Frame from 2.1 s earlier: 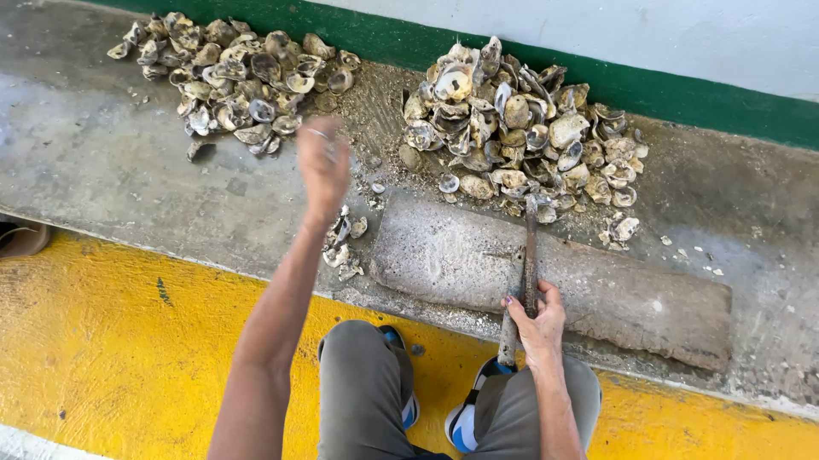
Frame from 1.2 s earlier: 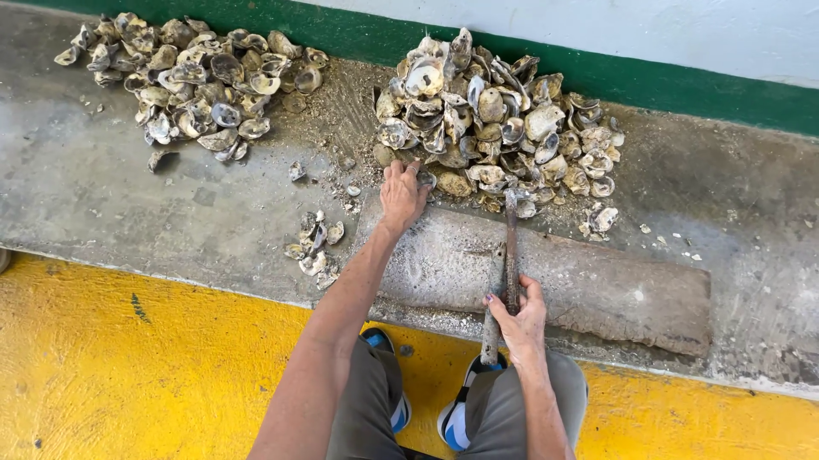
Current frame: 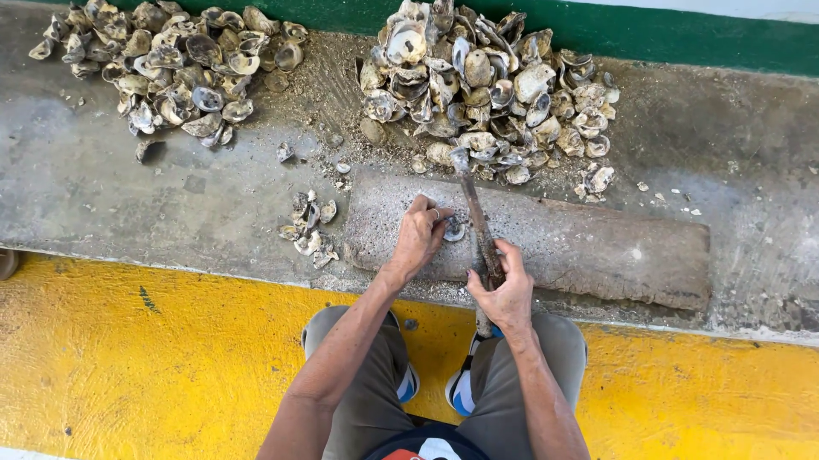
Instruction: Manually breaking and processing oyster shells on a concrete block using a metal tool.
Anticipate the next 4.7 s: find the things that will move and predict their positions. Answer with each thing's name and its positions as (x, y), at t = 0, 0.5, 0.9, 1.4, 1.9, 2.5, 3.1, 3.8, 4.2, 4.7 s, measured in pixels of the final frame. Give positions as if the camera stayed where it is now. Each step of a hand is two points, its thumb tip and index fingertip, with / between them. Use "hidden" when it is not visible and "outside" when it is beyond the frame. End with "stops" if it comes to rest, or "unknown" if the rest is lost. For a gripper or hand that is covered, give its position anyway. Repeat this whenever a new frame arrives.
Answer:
hammer with dark rusty handle: (479, 221) (470, 220) (467, 224) (446, 220) (459, 227) (471, 242) (480, 235) (465, 244) (474, 240) (471, 237)
gray rod with nail punch: (482, 276) (480, 276) (479, 275) (466, 270) (433, 264) (426, 261) (430, 257) (427, 257) stops
left hand: (443, 225)/(450, 211) (443, 226)/(451, 211) (440, 227)/(450, 210) (456, 286)/(461, 268) (433, 275)/(434, 256) (423, 269)/(423, 253) (427, 265)/(423, 252) (424, 265)/(425, 255) (421, 265)/(425, 264) (418, 268)/(420, 255)
right hand: (473, 271)/(496, 241) (471, 272)/(493, 240) (469, 271)/(488, 239) (453, 268)/(470, 235) (480, 273)/(485, 240) (491, 281)/(488, 244) (504, 285)/(503, 252) (491, 288)/(487, 253) (495, 278)/(491, 249) (494, 279)/(490, 251)

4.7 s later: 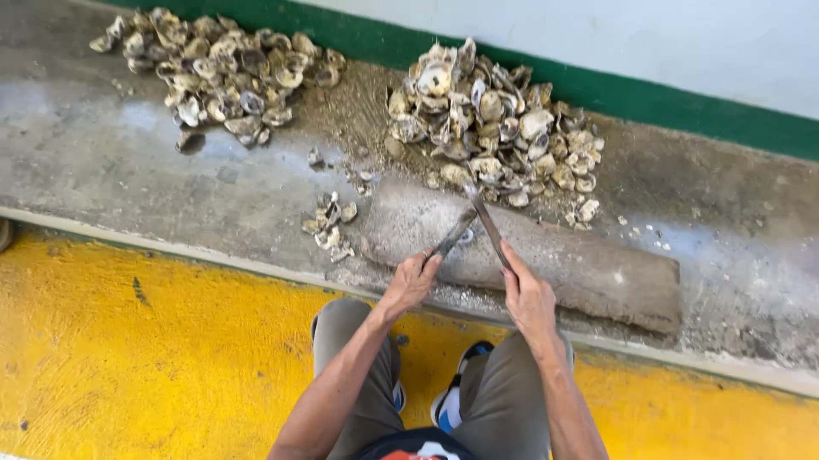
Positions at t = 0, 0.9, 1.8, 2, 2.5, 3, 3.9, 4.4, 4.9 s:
hammer with dark rusty handle: (490, 230) (503, 209) (517, 207) (501, 213) (509, 212) (510, 211) (506, 209) (498, 206) (477, 208)
gray rod with nail punch: (440, 250) (487, 270) (496, 269) (490, 272) (491, 271) (491, 269) (492, 270) (490, 265) (480, 258)
small blue-white oyster shell: (463, 235) (461, 233) (456, 225) (440, 227) (328, 151) hidden hidden hidden hidden
round gray-brown oyster shell: (394, 147) (394, 147) (394, 147) (394, 147) (394, 147) (394, 147) (452, 192) (470, 210) (469, 207)
left hand: (437, 257)/(436, 250) (458, 238)/(444, 219) (455, 228)/(460, 209) (441, 225)/(444, 219) (324, 144)/(330, 145) (367, 134)/(376, 124) (444, 187)/(450, 185) (462, 211)/(465, 202) (462, 209)/(467, 202)
right hand: (506, 270)/(507, 242) (488, 253)/(496, 242) (498, 253)/(512, 239) (490, 255)/(509, 240) (491, 252)/(507, 242) (493, 252)/(507, 241) (492, 252)/(511, 236) (488, 250)/(506, 231) (473, 251)/(492, 230)

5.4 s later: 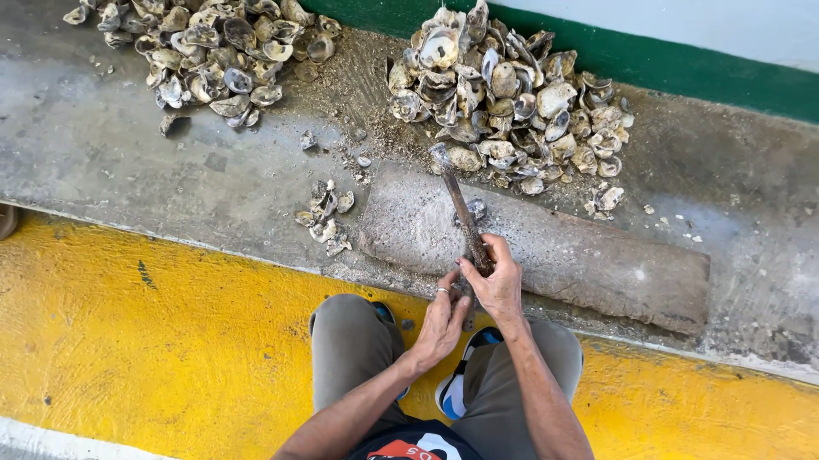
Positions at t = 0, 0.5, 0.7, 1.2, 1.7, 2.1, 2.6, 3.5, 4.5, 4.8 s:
hammer with dark rusty handle: (461, 210) (476, 228) (475, 239) (511, 198) (492, 214) (498, 216) (487, 230) (526, 203) (475, 238) (506, 205)
gray rod with nail punch: (465, 268) (435, 254) (431, 256) (432, 246) stops
left hand: (470, 299)/(459, 270) (426, 272)/(429, 247) (418, 269)/(424, 247) (419, 259)/(425, 236) stops
right hand: (462, 259)/(481, 237) (485, 272)/(500, 244) (488, 280)/(496, 251) (524, 268)/(540, 239) (515, 278)/(520, 243) (517, 270)/(522, 242) (501, 268)/(504, 233) (532, 270)/(547, 237) (493, 274)/(492, 243) (513, 269)/(524, 241)

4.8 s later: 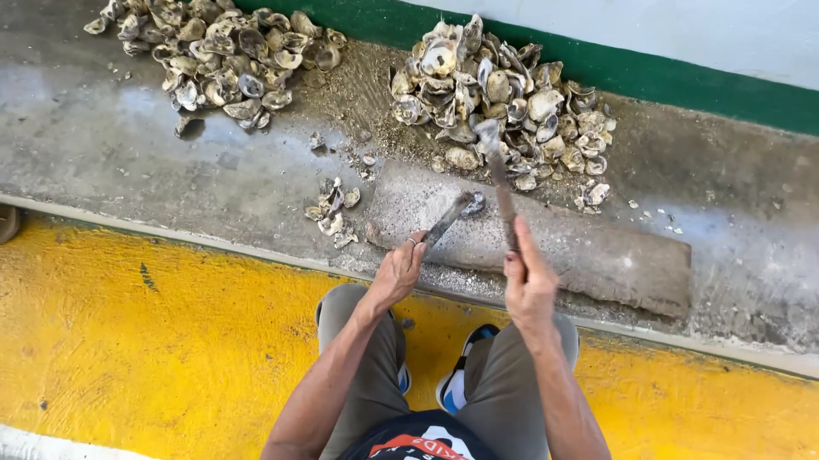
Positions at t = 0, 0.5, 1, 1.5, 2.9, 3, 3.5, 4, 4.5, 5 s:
hammer with dark rusty handle: (503, 194) (474, 216) (506, 212) (515, 217) stops
gray rod with nail punch: (433, 236) (454, 255) (489, 273) (502, 290) (503, 277) (504, 276) (499, 274) stops
round gray-brown oyster shell: (472, 203) (472, 203) (472, 203) (449, 224) (429, 216) (425, 215) (378, 180) hidden hidden hidden
left hand: (421, 243)/(422, 232) (452, 274)/(443, 250) (453, 245)/(437, 200) (463, 245)/(465, 208) (439, 237)/(437, 200) (435, 240)/(432, 204) (380, 175)/(380, 187) (378, 127)/(382, 125) (445, 168)/(453, 153) (462, 176)/(453, 159)
right hand: (510, 254)/(520, 226) (467, 258)/(480, 247) (489, 256)/(494, 247) (507, 272)/(498, 252) (501, 265)/(510, 252) (502, 263)/(511, 250) (500, 259)/(507, 249) stops

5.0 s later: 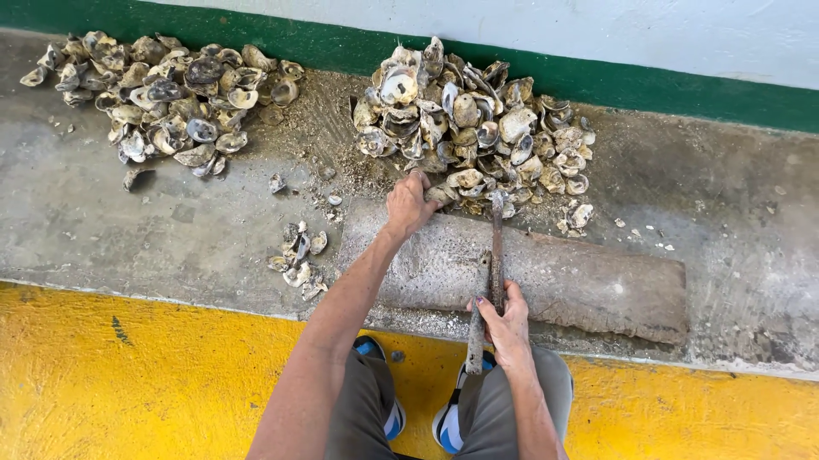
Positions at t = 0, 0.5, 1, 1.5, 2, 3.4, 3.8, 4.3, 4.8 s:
hammer with dark rusty handle: (496, 253) (495, 250) (497, 246) (462, 258) (449, 253) (477, 255) (477, 268) (461, 286) (511, 248)
gray rod with nail punch: (479, 312) (477, 311) (479, 307) (467, 310) (461, 308) (423, 295) stops
dark yellowish oyster shell: (420, 178) (428, 223) (435, 258) (436, 259) (424, 262) stops
left hand: (435, 203)/(424, 187) (417, 235)/(428, 231) (417, 285)/(431, 275) (423, 291)/(434, 278) (429, 309)/(431, 299) (416, 317)/(415, 286) (415, 319)/(413, 285) stops
right hand: (478, 297)/(485, 283) (477, 296)/(484, 282) (476, 301)/(490, 281) (458, 306)/(478, 281) (453, 303)/(469, 279) (500, 314)/(504, 281) (496, 314)/(499, 280) (478, 319)/(475, 286) (515, 316)/(528, 284)

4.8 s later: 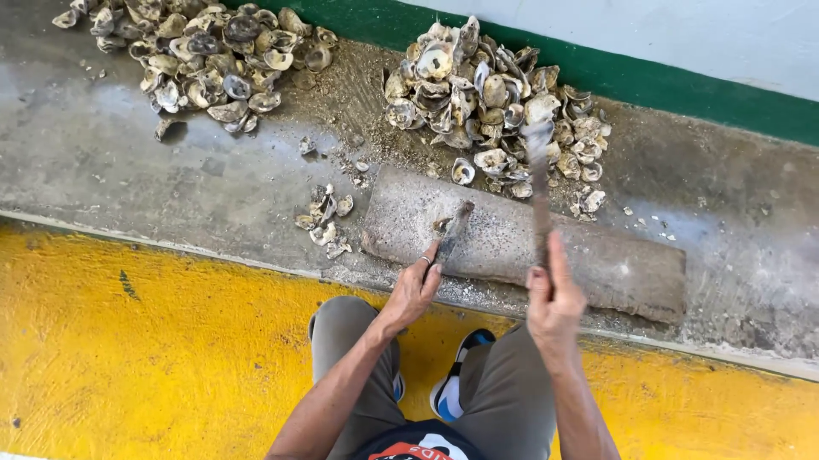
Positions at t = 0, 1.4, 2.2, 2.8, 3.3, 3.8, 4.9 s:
hammer with dark rusty handle: (540, 207) (488, 222) (486, 231) (486, 232) (514, 230) stops
gray rod with nail punch: (443, 250) (476, 272) (479, 283) (478, 283) (501, 281) (500, 280) (498, 275)
dark yellowish oyster shell: (442, 225) (452, 229) (453, 226) (450, 231) (431, 219) (381, 196) hidden
left hand: (437, 267)/(436, 237) (442, 230)/(434, 221) (448, 234)/(441, 226) (446, 242)/(441, 227) (414, 218)/(416, 211) (363, 192)/(368, 189) (450, 166)/(450, 160)
right hand: (537, 270)/(553, 240) (474, 265)/(488, 249) (477, 283)/(495, 260) (477, 278)/(488, 256) (501, 275)/(513, 259) (501, 269)/(511, 256) (497, 266)/(510, 252)

